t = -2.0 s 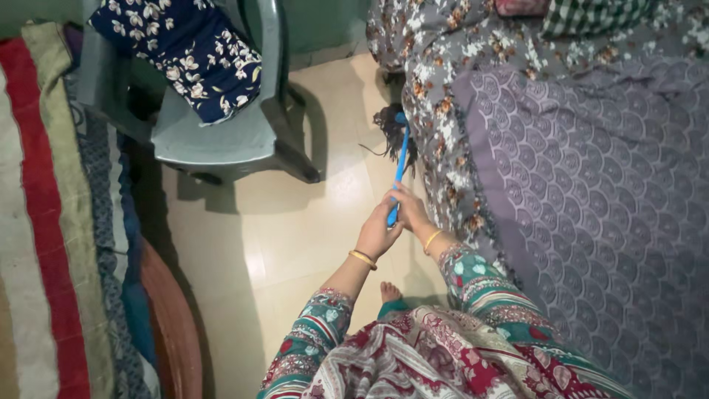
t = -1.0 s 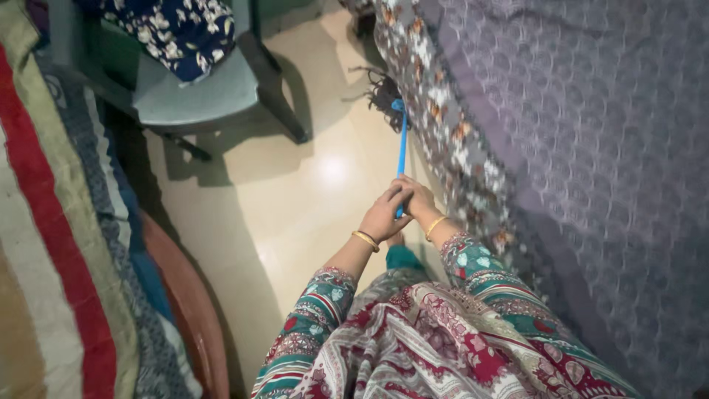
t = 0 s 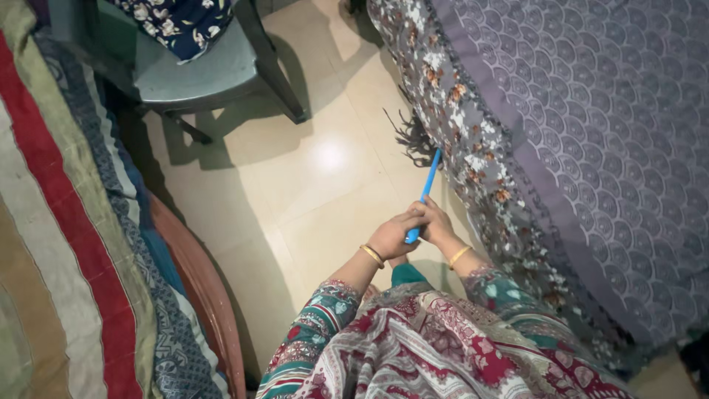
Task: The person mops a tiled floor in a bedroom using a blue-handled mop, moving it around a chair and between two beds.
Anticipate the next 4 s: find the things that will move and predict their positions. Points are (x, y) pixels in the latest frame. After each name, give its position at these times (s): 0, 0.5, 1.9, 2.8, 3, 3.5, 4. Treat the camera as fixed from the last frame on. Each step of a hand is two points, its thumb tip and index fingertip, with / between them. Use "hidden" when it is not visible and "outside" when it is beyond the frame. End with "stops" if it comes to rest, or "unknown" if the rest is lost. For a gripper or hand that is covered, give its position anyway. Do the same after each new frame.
blue-handled string mop: (429, 182) (414, 155) (408, 209) (306, 286) (332, 259) (351, 249) (295, 332)
left hand: (416, 243)/(427, 220) (394, 203)/(398, 185) (410, 270)/(414, 259) (354, 341)/(346, 332) (375, 313)/(368, 304) (381, 314)/(376, 302) (358, 393)/(341, 393)
right hand: (414, 220)/(414, 210) (391, 195)/(391, 183) (394, 249)/(401, 246) (339, 319)/(332, 314) (356, 289)/(352, 285) (358, 289)/(362, 282) (332, 363)/(322, 355)

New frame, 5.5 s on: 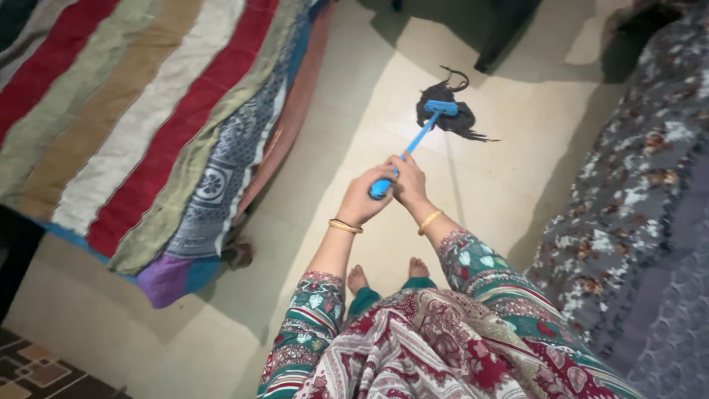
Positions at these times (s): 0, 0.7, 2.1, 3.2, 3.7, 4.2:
blue-handled string mop: (419, 137) (314, 151) (391, 165) (451, 171) (524, 194) (394, 158)
left hand: (391, 192)/(392, 177) (329, 196)/(321, 189) (384, 218)/(376, 208) (462, 236)/(457, 228) (512, 255)/(513, 245) (389, 223)/(386, 216)
right hand: (383, 170)/(388, 167) (309, 181)/(311, 175) (370, 184)/(373, 182) (428, 200)/(435, 199) (500, 216)/(499, 218) (374, 185)/(379, 185)

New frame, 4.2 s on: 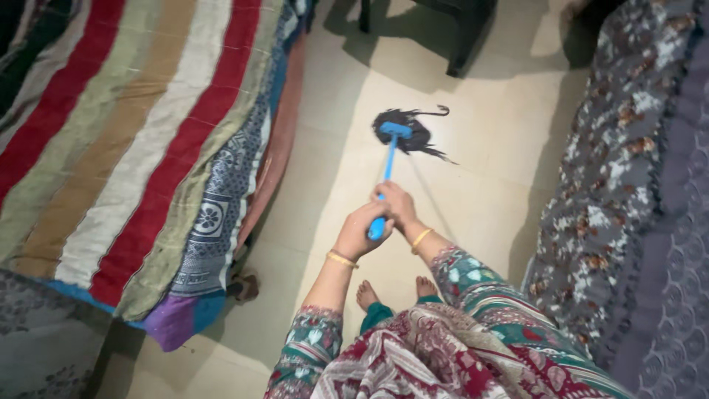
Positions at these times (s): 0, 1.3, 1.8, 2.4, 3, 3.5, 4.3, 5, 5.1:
blue-handled string mop: (389, 166) (551, 117) (517, 117) (356, 128) (430, 123) (556, 141) (412, 140) (341, 151) (359, 151)
left hand: (393, 226)/(389, 219) (559, 168)/(563, 158) (512, 165)/(513, 157) (387, 178)/(379, 170) (456, 174)/(454, 166) (538, 197)/(548, 186) (407, 195)/(407, 186) (370, 199)/(361, 193) (387, 198)/(379, 192)
right hand: (374, 197)/(379, 197) (534, 146)/(535, 146) (496, 144)/(498, 145) (356, 168)/(360, 165) (423, 162)/(426, 160) (525, 171)/(528, 172) (396, 173)/(400, 173) (347, 188)/(347, 186) (364, 185)/(364, 183)

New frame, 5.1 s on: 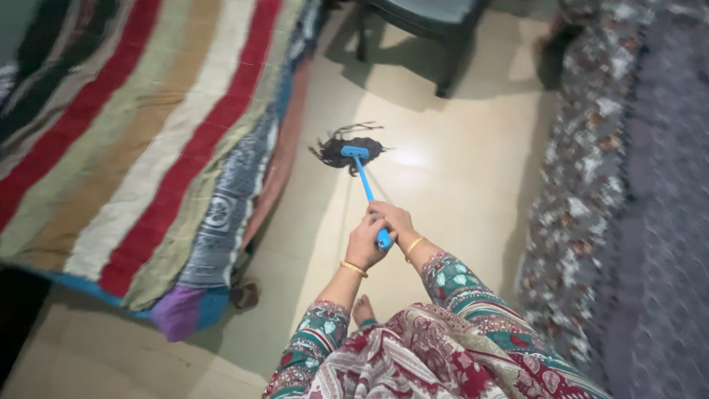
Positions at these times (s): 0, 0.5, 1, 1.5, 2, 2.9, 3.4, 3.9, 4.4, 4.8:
blue-handled string mop: (367, 186) (519, 186) (531, 203) (395, 203) (335, 213) (513, 228) (425, 233) (275, 265) (302, 265) (418, 245)
left hand: (395, 236)/(388, 230) (524, 244)/(521, 232) (515, 257)/(519, 249) (393, 262)/(391, 252) (364, 267)/(353, 253) (504, 286)/(507, 271) (406, 286)/(409, 273) (284, 326)/(279, 317) (325, 319)/(318, 301) (428, 303)/(428, 283)
right hand: (371, 219)/(371, 216) (502, 217)/(500, 215) (502, 231)/(503, 231) (380, 232)/(384, 232) (341, 250)/(338, 242) (487, 257)/(489, 257) (404, 260)/(404, 256) (288, 298)/(285, 290) (311, 296)/(313, 293) (412, 274)/(413, 272)

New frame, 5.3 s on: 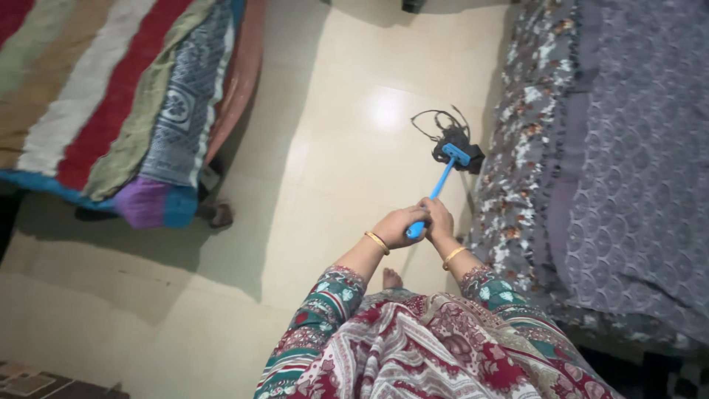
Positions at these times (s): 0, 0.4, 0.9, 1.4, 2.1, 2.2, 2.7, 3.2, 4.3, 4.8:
blue-handled string mop: (441, 182) (322, 211) (234, 234) (327, 197) (444, 212) (428, 217) (291, 271) (203, 311) (417, 279) (293, 294)
left hand: (424, 233)/(430, 222) (303, 272)/(304, 258) (252, 294)/(233, 280) (341, 254)/(334, 233) (422, 270)/(427, 253) (401, 276)/(406, 261) (262, 341)/(263, 327) (220, 383)/(199, 368) (396, 337)/(399, 322) (256, 353)/(256, 337)
right hand: (422, 213)/(420, 209) (312, 242)/(312, 235) (252, 269)/(241, 256) (321, 231)/(327, 228) (417, 237)/(420, 239) (397, 243)/(402, 243) (280, 298)/(283, 293) (227, 340)/(223, 331) (400, 298)/(399, 294) (282, 312)/(280, 306)

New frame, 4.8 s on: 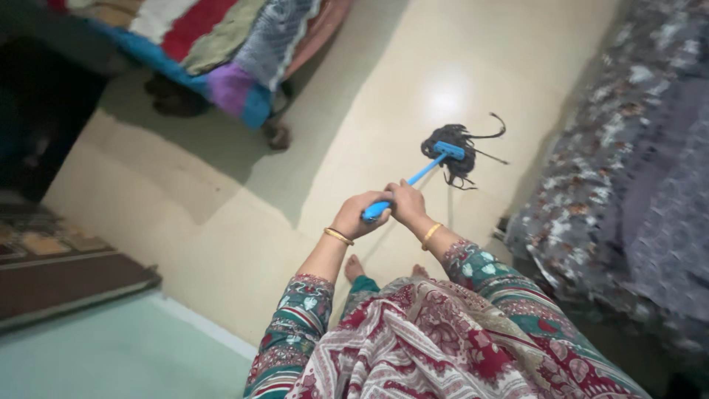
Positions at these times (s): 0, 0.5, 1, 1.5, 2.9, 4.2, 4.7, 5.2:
blue-handled string mop: (421, 174) (290, 187) (368, 157) (515, 176) (296, 124) (508, 44) outside outside
left hand: (388, 214)/(392, 198) (306, 245)/(290, 222) (375, 212)/(370, 190) (492, 225)/(499, 209) (322, 174)/(307, 153) (469, 79)/(478, 67) (351, 31)/(354, 13) (337, 22)/outside
right hand: (390, 200)/(388, 194) (300, 225)/(292, 219) (363, 195)/(363, 191) (483, 206)/(481, 205) (307, 166)/(307, 165) (471, 73)/(469, 69) (357, 36)/(355, 25) (320, 34)/(318, 31)

